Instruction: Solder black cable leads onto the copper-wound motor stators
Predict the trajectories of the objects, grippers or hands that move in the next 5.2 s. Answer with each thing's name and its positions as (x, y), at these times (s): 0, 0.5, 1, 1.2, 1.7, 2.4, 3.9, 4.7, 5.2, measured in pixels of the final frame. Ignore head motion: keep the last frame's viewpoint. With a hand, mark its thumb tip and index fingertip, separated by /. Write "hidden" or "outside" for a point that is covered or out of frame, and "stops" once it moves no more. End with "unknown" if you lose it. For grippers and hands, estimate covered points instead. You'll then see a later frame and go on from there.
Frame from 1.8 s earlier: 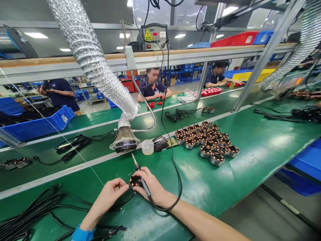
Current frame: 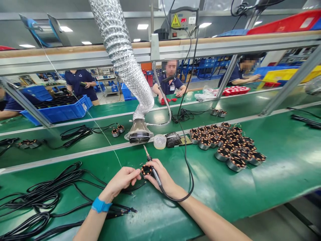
soldering iron: (155, 173) (157, 171) (152, 169) (150, 168) (151, 170) (150, 170) (168, 170) (153, 170) (147, 169)
black cable with leads: (135, 188) (137, 174) (139, 172) (137, 171) (138, 167) (140, 170) (139, 165) (140, 166) (139, 168)
thin silver solder wire: (112, 149) (117, 146) (118, 147) (117, 147) (113, 147) (119, 146) stops
left hand: (142, 171)/(141, 181) (139, 176)/(136, 179) (141, 172)/(142, 173) (139, 168)/(138, 178) (139, 167)/(138, 169) (140, 169)/(140, 173) (141, 162)/(139, 166) (141, 163)/(140, 167) (141, 166)/(139, 170)
right hand: (147, 176)/(146, 166) (149, 173)/(148, 163) (144, 169)/(143, 162) (142, 168)/(142, 160) (142, 168)/(145, 162) (145, 167)/(142, 163) (157, 163)/(152, 167) (147, 164)/(142, 161) (146, 167)/(138, 160)

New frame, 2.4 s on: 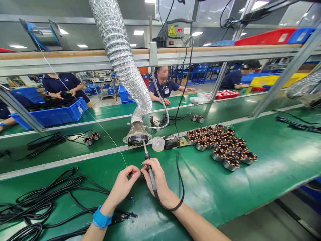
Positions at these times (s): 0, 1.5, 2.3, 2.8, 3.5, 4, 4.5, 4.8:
soldering iron: (150, 172) (168, 171) (153, 172) (147, 171) (166, 174) (166, 176) (169, 173) (169, 173)
left hand: (140, 172)/(139, 176) (140, 164)/(139, 169) (141, 166)/(139, 170) (141, 168)/(139, 173) stops
right hand: (145, 170)/(142, 165) (156, 165)/(152, 169) (147, 167)/(142, 164) (145, 170)/(138, 163) (155, 167)/(150, 171) (155, 170)/(151, 177) (158, 166)/(153, 173) (158, 166)/(153, 173)

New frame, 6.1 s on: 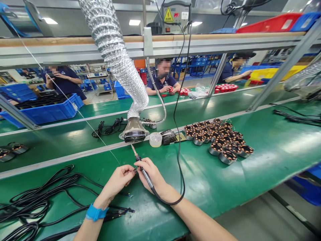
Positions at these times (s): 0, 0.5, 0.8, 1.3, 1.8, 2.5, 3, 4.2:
soldering iron: (144, 173) (152, 171) (165, 176) (163, 175) (166, 173) (164, 174) (164, 173) (144, 173)
right hand: (141, 171)/(134, 164) (146, 165)/(142, 161) (154, 167)/(148, 176) (153, 167)/(148, 176) (156, 164)/(150, 172) (153, 163)/(148, 167) (153, 163)/(148, 167) (142, 170)/(134, 161)

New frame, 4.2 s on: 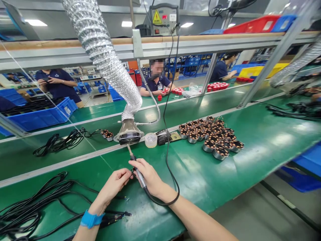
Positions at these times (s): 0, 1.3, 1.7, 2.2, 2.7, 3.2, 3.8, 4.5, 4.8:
soldering iron: (139, 174) (208, 142) (194, 152) (160, 171) (151, 176) (145, 172) stops
copper-wound motor stator: (135, 172) hidden hidden (124, 160) stops
copper-wound motor stator: hidden hidden (194, 157) (155, 181) (144, 179) (139, 175) stops
black cable with leads: (131, 173) hidden hidden hidden (114, 166) stops
right hand: (137, 172)/(129, 163) (208, 153)/(205, 151) (194, 162)/(191, 157) (157, 193)/(154, 178) (146, 187)/(143, 177) (144, 184)/(138, 176) (142, 182)/(140, 174) stops

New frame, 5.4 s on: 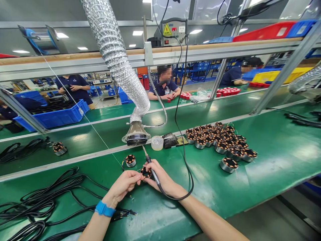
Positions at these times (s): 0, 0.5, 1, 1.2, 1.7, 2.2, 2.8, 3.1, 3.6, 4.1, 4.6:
soldering iron: (153, 172) (153, 173) (154, 172) (153, 171) (150, 172) (146, 170) stops
copper-wound motor stator: (146, 173) (145, 173) (145, 173) (144, 172) (141, 172) (138, 171) stops
black cable with leads: (127, 195) (127, 195) (120, 193) (114, 185) (117, 165) (130, 167) (130, 171) (131, 173) (130, 172) (132, 173) (128, 168)
thin silver solder wire: (111, 153) (113, 150) (108, 154) (104, 155) (116, 141) (118, 144) (118, 147) (115, 149) (113, 149) (116, 148) (111, 145)
left hand: (142, 175)/(143, 180) (140, 168)/(140, 179) (111, 190)/(114, 189) (111, 184)/(111, 187) (117, 167)/(118, 165) (129, 168)/(131, 164) (131, 170)/(133, 177) (131, 172)/(130, 178) (132, 172)/(131, 174) (133, 174)/(132, 177) (128, 167)/(127, 171)
right hand: (148, 180)/(147, 172) (146, 179)/(146, 171) (146, 178)/(146, 170) (146, 177)/(146, 170) (142, 177)/(143, 168) (139, 176)/(138, 166) (134, 170)/(135, 164) (135, 172)/(135, 165) (134, 174)/(133, 166) (136, 171)/(133, 168) (139, 166)/(134, 161)

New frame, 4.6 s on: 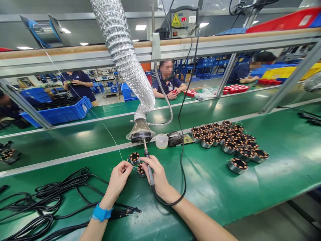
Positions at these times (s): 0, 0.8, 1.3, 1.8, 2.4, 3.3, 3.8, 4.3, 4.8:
soldering iron: (149, 169) (159, 171) (161, 170) (160, 170) (145, 170) (142, 173) (143, 173) (156, 170) (160, 169)
thin silver solder wire: (116, 143) (114, 144) (114, 145) (114, 145) (115, 145) (115, 146) (111, 150) stops
right hand: (144, 165)/(140, 160) (148, 166)/(143, 168) (151, 164)/(145, 167) (150, 164)/(145, 166) (141, 167)/(135, 158) (139, 169)/(131, 160) (140, 170)/(132, 162) (146, 164)/(143, 161) (150, 166)/(146, 171)

